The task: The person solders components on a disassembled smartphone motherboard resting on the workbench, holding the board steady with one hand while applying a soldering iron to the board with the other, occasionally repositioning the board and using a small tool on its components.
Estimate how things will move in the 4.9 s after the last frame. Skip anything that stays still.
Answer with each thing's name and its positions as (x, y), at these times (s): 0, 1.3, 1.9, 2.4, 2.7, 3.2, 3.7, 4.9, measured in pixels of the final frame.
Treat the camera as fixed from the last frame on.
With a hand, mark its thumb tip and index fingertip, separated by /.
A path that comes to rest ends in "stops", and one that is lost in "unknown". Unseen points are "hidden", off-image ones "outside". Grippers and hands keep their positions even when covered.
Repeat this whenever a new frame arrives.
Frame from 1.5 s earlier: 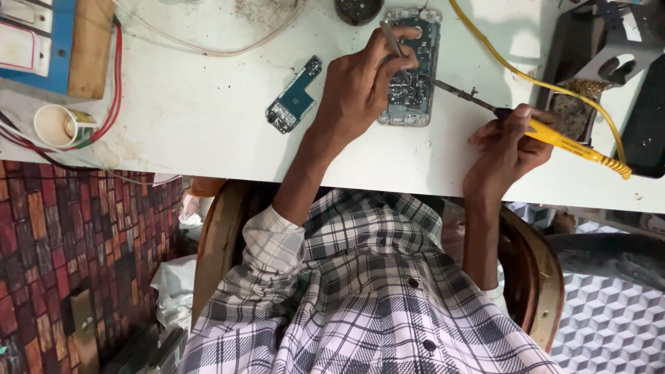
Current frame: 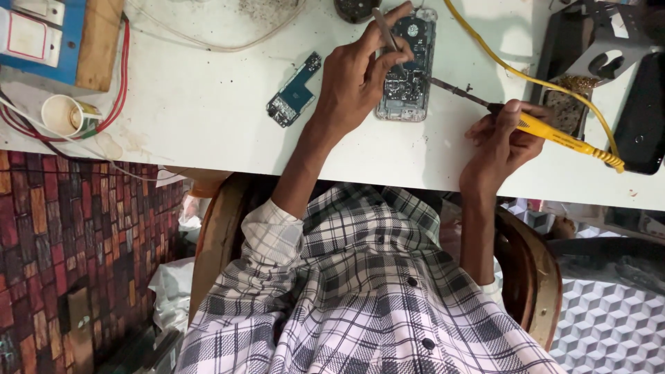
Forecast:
left hand: (398, 51)/(403, 8) (393, 54)/(404, 18) (404, 52)/(410, 17) (408, 51)/(412, 15) (406, 52)/(411, 17) (400, 49)/(408, 13) (390, 52)/(397, 13) (386, 60)/(400, 15)
right hand: (514, 108)/(512, 107) (515, 108)/(510, 112) (522, 107)/(515, 116) (523, 107)/(514, 108) (526, 108)/(520, 111) (519, 107)/(514, 114) (509, 107)/(507, 115) (534, 110)/(513, 123)

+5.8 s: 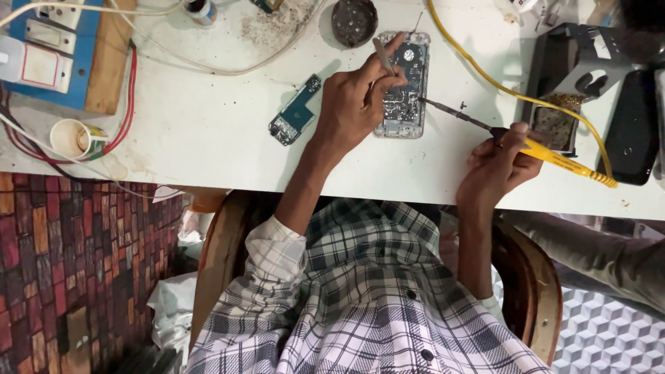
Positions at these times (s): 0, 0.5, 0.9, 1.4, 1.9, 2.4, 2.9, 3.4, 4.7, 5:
right hand: (522, 129)/(508, 138) (522, 127)/(510, 133) (526, 127)/(512, 135) (525, 124)/(514, 131) (527, 125)/(515, 134) (525, 125)/(513, 136) (522, 124)/(512, 139) (524, 129)/(514, 144) (531, 132)/(524, 138) (530, 137)/(528, 141)

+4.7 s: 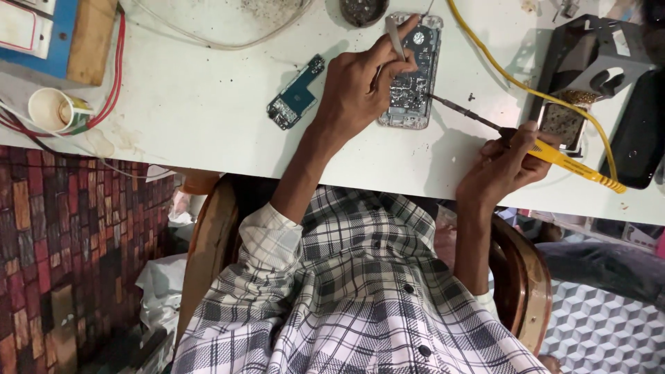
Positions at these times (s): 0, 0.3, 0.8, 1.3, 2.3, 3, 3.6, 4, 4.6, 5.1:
yellow soldering iron: (538, 149) (539, 151) (538, 152) (533, 149) (525, 149) (520, 148) (521, 146) (518, 142) stops
metal tweezers: (396, 39) (395, 40) (393, 40) (389, 42) (388, 54) (384, 53) (384, 49) stops
right hand: (535, 128)/(527, 134) (533, 134)/(530, 137) (531, 131)/(525, 138) (529, 127)/(516, 141) (520, 129)/(509, 138) (515, 129)/(505, 138) (516, 125)/(503, 134) (515, 122)/(500, 131) (509, 121)/(499, 128) (509, 120)/(501, 128)

